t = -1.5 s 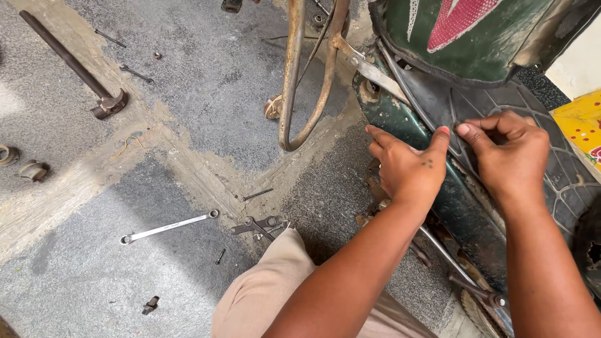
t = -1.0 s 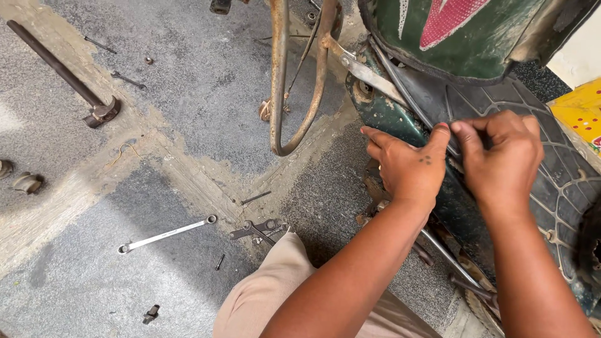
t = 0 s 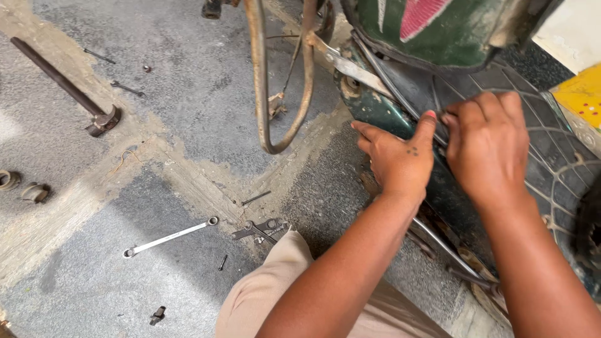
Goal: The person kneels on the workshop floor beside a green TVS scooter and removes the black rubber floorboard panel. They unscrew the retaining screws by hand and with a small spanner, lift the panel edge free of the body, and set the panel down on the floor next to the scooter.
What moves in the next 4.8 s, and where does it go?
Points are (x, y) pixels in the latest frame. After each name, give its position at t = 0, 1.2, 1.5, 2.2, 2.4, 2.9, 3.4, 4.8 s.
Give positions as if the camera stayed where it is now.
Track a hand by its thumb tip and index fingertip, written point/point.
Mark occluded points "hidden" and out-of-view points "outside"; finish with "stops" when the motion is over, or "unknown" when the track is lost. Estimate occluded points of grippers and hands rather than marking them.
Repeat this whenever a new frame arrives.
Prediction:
right hand: (448, 117)/(455, 116) (447, 122)/(446, 107) (444, 119)/(454, 115) (452, 122)/(449, 107) (446, 121)/(455, 117) (445, 124)/(445, 113) (443, 126)/(438, 113) (443, 119)/(455, 108)

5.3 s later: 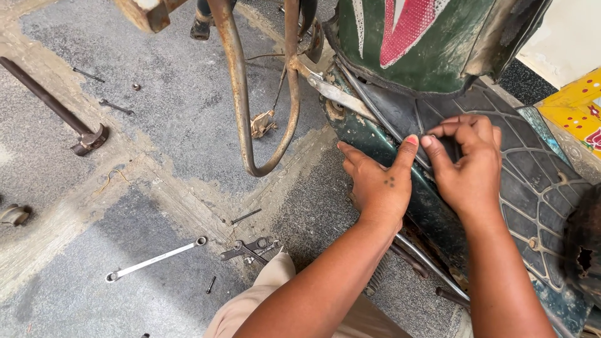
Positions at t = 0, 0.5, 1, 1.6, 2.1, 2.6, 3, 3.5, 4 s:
left hand: (416, 138)/(337, 147) (414, 138)/(334, 144) (414, 137)/(335, 145) (415, 131)/(334, 141) (403, 136)/(329, 141) (410, 134)/(333, 139) (415, 133)/(336, 139) (414, 130)/(337, 138) (414, 127)/(331, 134)
right hand: (426, 141)/(434, 133) (428, 144)/(424, 133) (430, 144)/(423, 135) (428, 136)/(434, 126) (417, 138)/(431, 130) (423, 134)/(429, 127) (437, 129)/(437, 118) (428, 134)/(431, 124) (424, 133)/(425, 119)

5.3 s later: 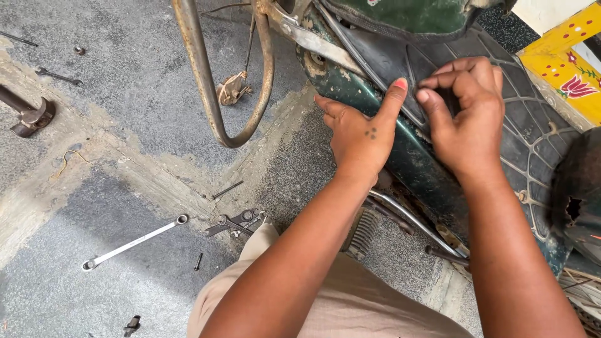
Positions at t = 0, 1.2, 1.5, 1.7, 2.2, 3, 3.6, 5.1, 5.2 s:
left hand: (407, 84)/(313, 102) (408, 88)/(316, 103) (409, 86)/(315, 103) (408, 85)/(314, 102) (392, 78)/(312, 101) (394, 75)/(314, 98) (389, 74)/(314, 98) (396, 74)/(318, 98) (397, 75)/(316, 99)
right hand: (423, 97)/(431, 94) (435, 94)/(432, 78) (424, 92)/(439, 92) (419, 93)/(437, 86) (436, 88)/(438, 81) (428, 70)/(450, 73) (419, 84)/(446, 93) (423, 79)/(443, 89) (427, 92)/(451, 86)

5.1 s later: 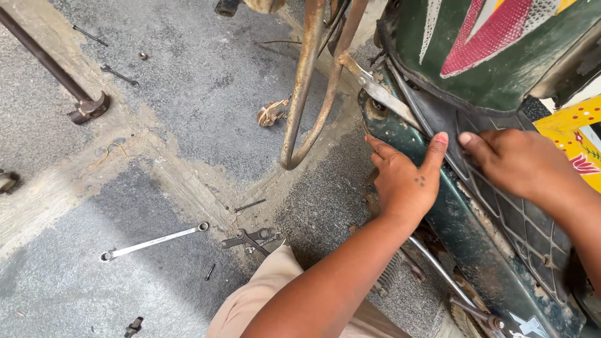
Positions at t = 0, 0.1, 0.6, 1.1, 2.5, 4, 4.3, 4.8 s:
small metal bolt: (464, 148) (464, 148) (462, 149) (466, 155) (473, 157) hidden (473, 149) (470, 153)
right hand: (464, 142)/(478, 153) (467, 154)/(488, 152) (466, 148)/(480, 158) (465, 157)/(486, 156) (479, 161)/(489, 153) (472, 149)/(483, 157) (481, 149)/(490, 149) (476, 162)/(473, 143)

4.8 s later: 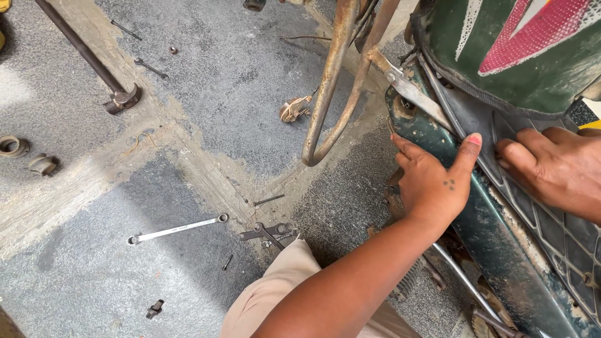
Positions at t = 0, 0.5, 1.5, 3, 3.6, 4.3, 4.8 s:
small metal bolt: (498, 156) (498, 154) hidden (514, 154) (522, 158) (496, 158) (495, 158)
right hand: (504, 165)/(502, 145) (494, 158)/(512, 154) (503, 156)/(515, 164) (505, 154)/(507, 170) (516, 162)/(513, 153) (510, 157)/(521, 151) (499, 161)/(502, 153)

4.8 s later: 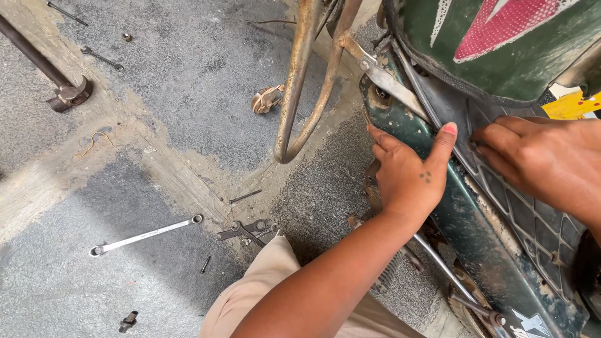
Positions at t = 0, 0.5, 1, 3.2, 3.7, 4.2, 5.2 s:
small dark spanner: (251, 236) (251, 236) (251, 236) (253, 242) (241, 241) (286, 249) (500, 157)
left hand: (456, 129)/(364, 131) (457, 131)/(364, 132) (457, 131)/(364, 132) (238, 241)/(240, 229) (224, 240)/(227, 231) (270, 257)/(271, 249) (451, 125)/(369, 124)
right hand: (480, 151)/(483, 142) (481, 146)/(494, 153) (490, 155)/(496, 144) unknown

